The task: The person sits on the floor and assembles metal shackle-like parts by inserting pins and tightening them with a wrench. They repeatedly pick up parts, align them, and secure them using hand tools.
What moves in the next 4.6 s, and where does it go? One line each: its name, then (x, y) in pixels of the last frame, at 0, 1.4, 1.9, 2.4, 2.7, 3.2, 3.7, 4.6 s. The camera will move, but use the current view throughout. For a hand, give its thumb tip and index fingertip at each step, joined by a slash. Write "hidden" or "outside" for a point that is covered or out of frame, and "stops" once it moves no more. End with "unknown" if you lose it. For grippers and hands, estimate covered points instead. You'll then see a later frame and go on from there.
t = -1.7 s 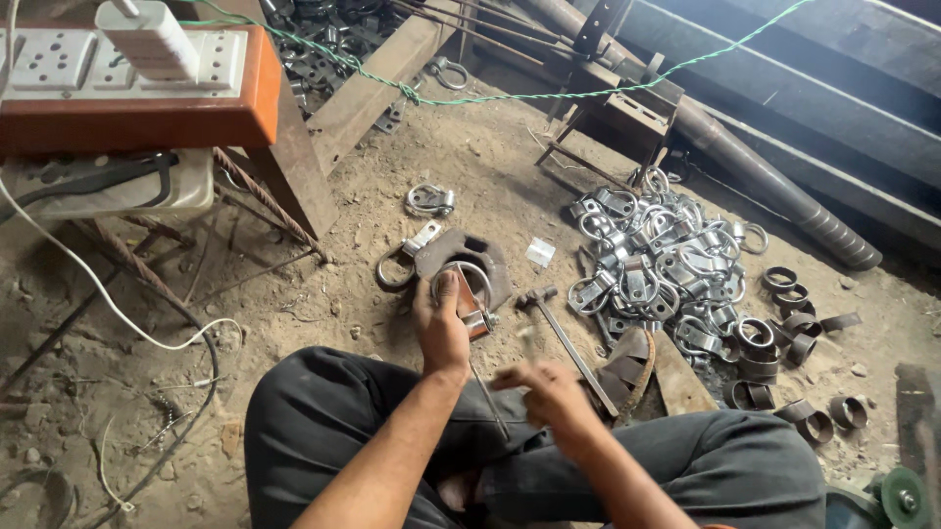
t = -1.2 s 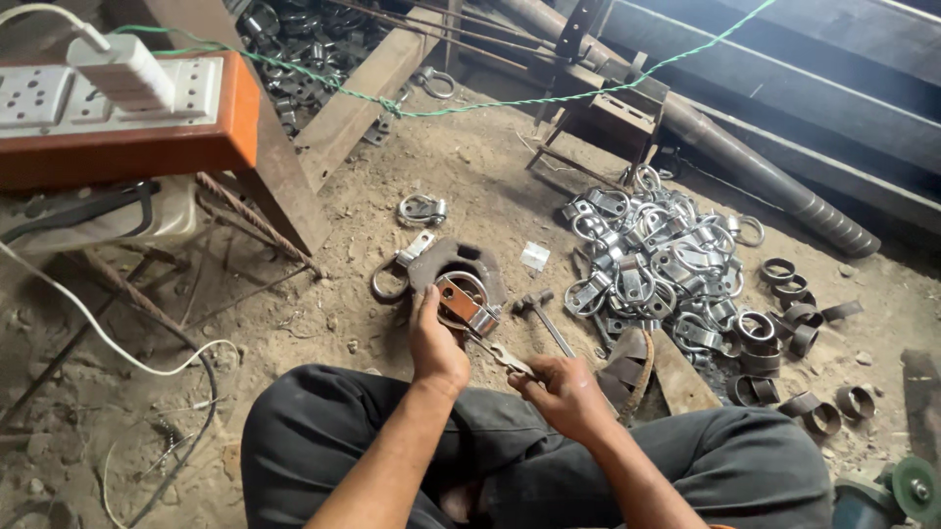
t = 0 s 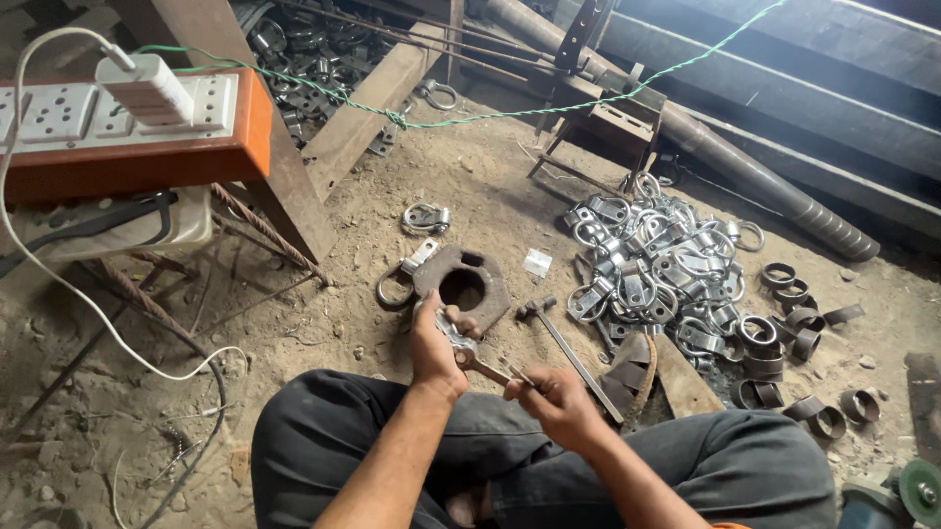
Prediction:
steel ring shackle with strap: (453, 332) (453, 336) (483, 369) (452, 347) (433, 333) (470, 349) (477, 354) (502, 363)
open-end wrench: (491, 372) (530, 350) (551, 373) (539, 373) (532, 373) (521, 373) (570, 358) (560, 358)
left hand: (430, 293)/(441, 304) (453, 289)/(455, 290) (494, 344)/(510, 342) unknown
right hand: (514, 389)/(513, 401) (543, 364)/(544, 363) (530, 376)/(532, 345) (499, 385)/(493, 374) (506, 373)/(511, 354) (557, 405)/(548, 391) (552, 380)/(536, 382) (558, 372)/(539, 381)

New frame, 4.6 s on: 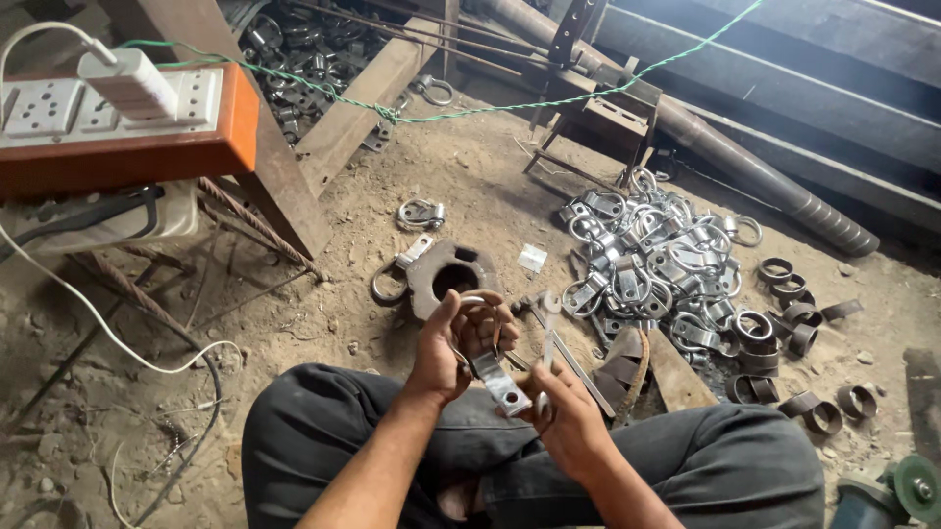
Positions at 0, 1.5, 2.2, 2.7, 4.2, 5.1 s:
steel ring shackle with strap: (488, 357) (468, 341) (468, 359) (457, 327) (501, 353) (450, 324)
open-end wrench: (547, 353) (689, 379) (513, 369) (559, 353) (571, 334) (506, 352)
left hand: (446, 288)/(496, 299) (437, 287)/(478, 300) (448, 297)/(490, 318) (412, 305)/(426, 309) (476, 314)/(506, 313) (402, 280)/(461, 282)
right hand: (545, 367)/(525, 376) (596, 392)/(579, 397) (531, 393)/(529, 390) (557, 377)/(536, 384) (563, 352)/(546, 360) (524, 373)/(519, 365)

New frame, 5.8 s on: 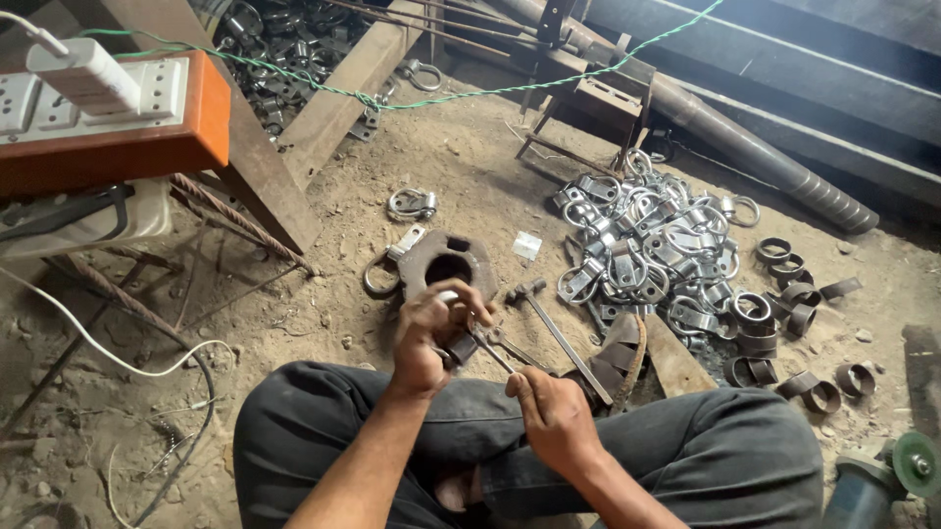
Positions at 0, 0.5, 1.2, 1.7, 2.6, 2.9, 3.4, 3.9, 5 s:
steel ring shackle with strap: (454, 332) (449, 338) (453, 330) (465, 334) (448, 348) (500, 383) hidden hidden hidden
open-end wrench: (496, 354) (488, 344) (560, 329) (572, 327) (597, 316) (601, 304) (642, 300) (576, 325) (539, 319)
steel ring shackle with strap: (393, 264) (393, 264) (393, 264) (393, 264) (393, 264) (393, 264) (393, 264) (393, 264) (371, 278)
left hand: (434, 300)/(471, 296) (396, 283)/(435, 278) (407, 289)/(480, 297) (424, 297)/(477, 297) (403, 310)/(459, 315) (492, 336)/(515, 345) (550, 315)/(580, 319) (459, 319)/(463, 318) (369, 297)/(358, 273)
right hand: (514, 375)/(515, 387) (513, 369)/(510, 373) (574, 345)/(559, 368) (575, 337)/(556, 357) (598, 328)/(576, 345) (608, 320)/(579, 337) (641, 325)/(611, 342) (572, 339)/(553, 358) (532, 338)/(526, 356)

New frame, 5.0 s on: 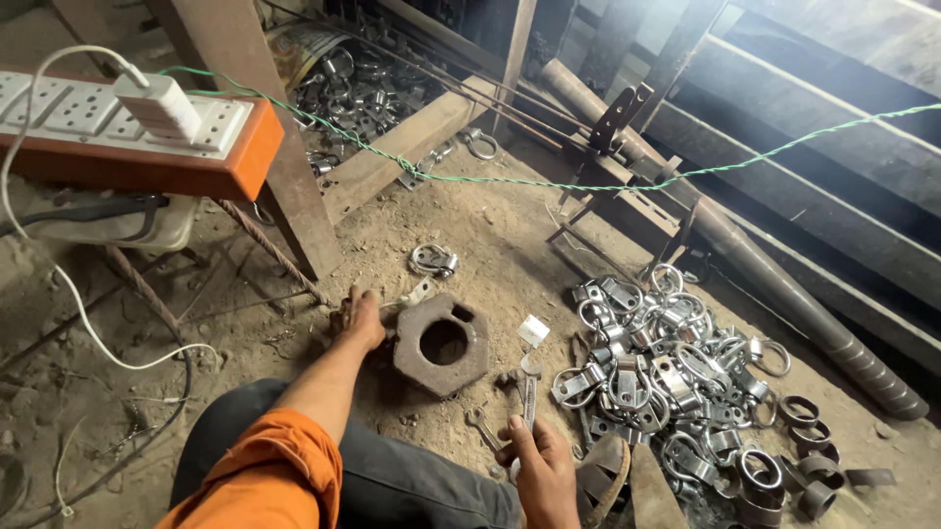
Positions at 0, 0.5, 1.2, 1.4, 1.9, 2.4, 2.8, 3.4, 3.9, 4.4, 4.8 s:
open-end wrench: (528, 403) (525, 410) (521, 419) (527, 424) (512, 421) (490, 428) (474, 428) (468, 449) (509, 499) (440, 440) (433, 437)
steel ring shackle with strap: (385, 309) (374, 299) (471, 431) (492, 443) (469, 493) (453, 430) (447, 434) (455, 443) (449, 513) (432, 417) (424, 419)
left hand: (378, 326)/(375, 300) (389, 300)/(382, 297) (466, 416)/(475, 398) (486, 436)/(493, 415) (474, 457)/(502, 438) (437, 372)/(461, 382) (444, 379)/(458, 385) (446, 374)/(472, 395) (497, 458)/(493, 509) (412, 365)/(442, 398) (409, 376)/(441, 402)
right hand: (515, 421)/(504, 437) (511, 429)/(503, 446) (501, 435)/(505, 433) (499, 433)/(500, 430) (499, 441)/(497, 440) (500, 447)/(495, 439) (480, 451)/(478, 435) (468, 464)/(473, 458) (535, 512)/(529, 488) (443, 461)/(454, 433) (433, 459)/(447, 424)

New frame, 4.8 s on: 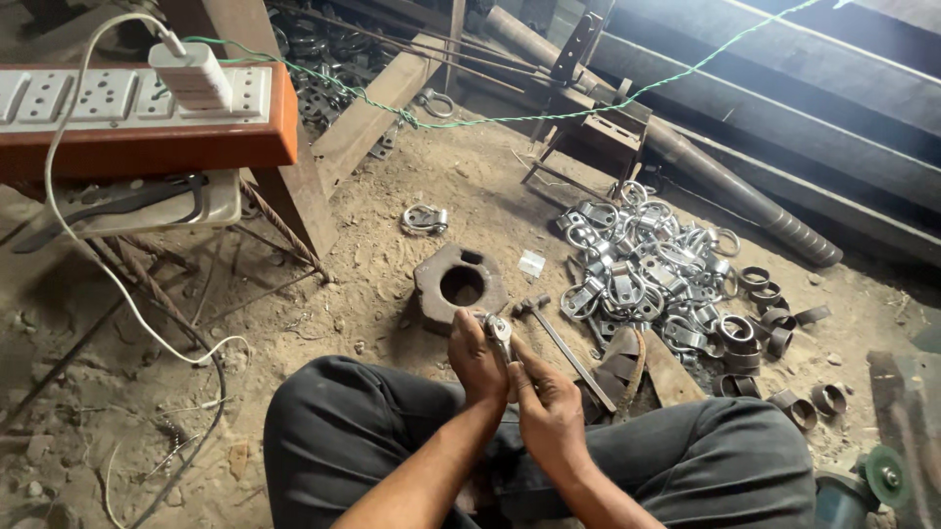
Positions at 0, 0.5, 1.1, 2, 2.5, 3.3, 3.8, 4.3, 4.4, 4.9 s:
open-end wrench: (506, 350) (548, 349) (587, 321) (552, 347) (556, 349) (527, 338) (534, 338) (534, 337) (533, 337) (552, 357)
steel ring shackle with strap: (493, 338) (509, 372) (500, 355) (510, 366) (501, 369) (508, 339) (518, 334) (511, 346) (500, 355) (497, 362)
left hand: (462, 311)/(489, 330) (513, 321)/(520, 361) (496, 305)/(508, 339) (509, 316)/(526, 347) (516, 320)/(515, 353) (480, 299)/(495, 309) (503, 302)/(503, 309) (490, 295)/(503, 325) (489, 303)/(508, 336) (505, 310)/(511, 346)
right hand: (513, 366)/(513, 336) (562, 356)/(540, 339) (592, 347)/(577, 330) (559, 360)/(553, 340) (565, 353)/(569, 344) (537, 356)/(534, 332) (541, 354)/(536, 328) (542, 356)/(538, 327) (543, 354)/(533, 330) (561, 356)/(564, 352)

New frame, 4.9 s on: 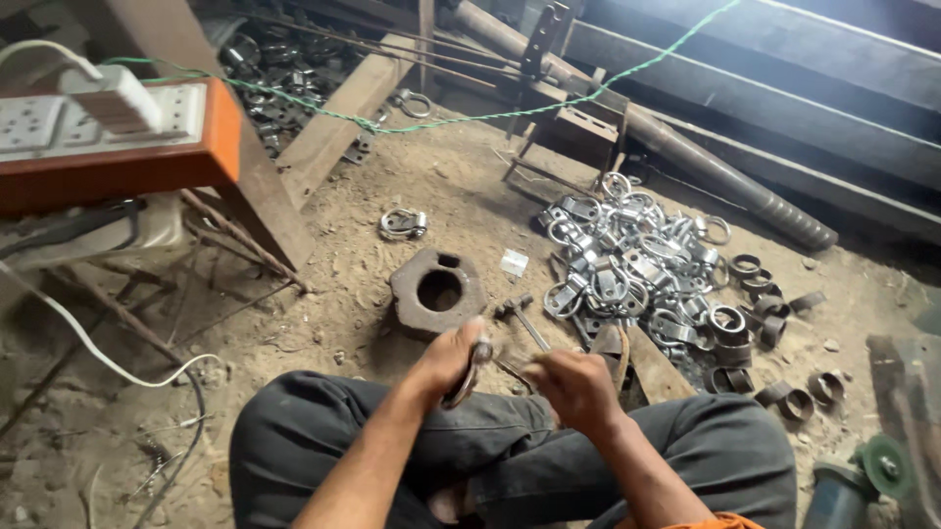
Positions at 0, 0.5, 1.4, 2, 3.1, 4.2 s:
open-end wrench: (518, 367) (500, 350) (576, 323) (494, 362) (514, 384) (483, 366)
steel ring shackle with strap: (468, 373) (488, 354) (487, 390) (480, 349) (472, 388) (468, 350)
left hand: (473, 319)/(482, 356) (460, 312)/(474, 317) (495, 355)/(509, 381) (454, 321)/(474, 325) (485, 339)/(492, 376) (439, 329)/(460, 327)
right hand: (525, 366)/(530, 361) (512, 364)/(514, 390) (571, 332)/(577, 361) (504, 369)/(502, 400) (523, 391)/(547, 409) (491, 373)/(493, 408)

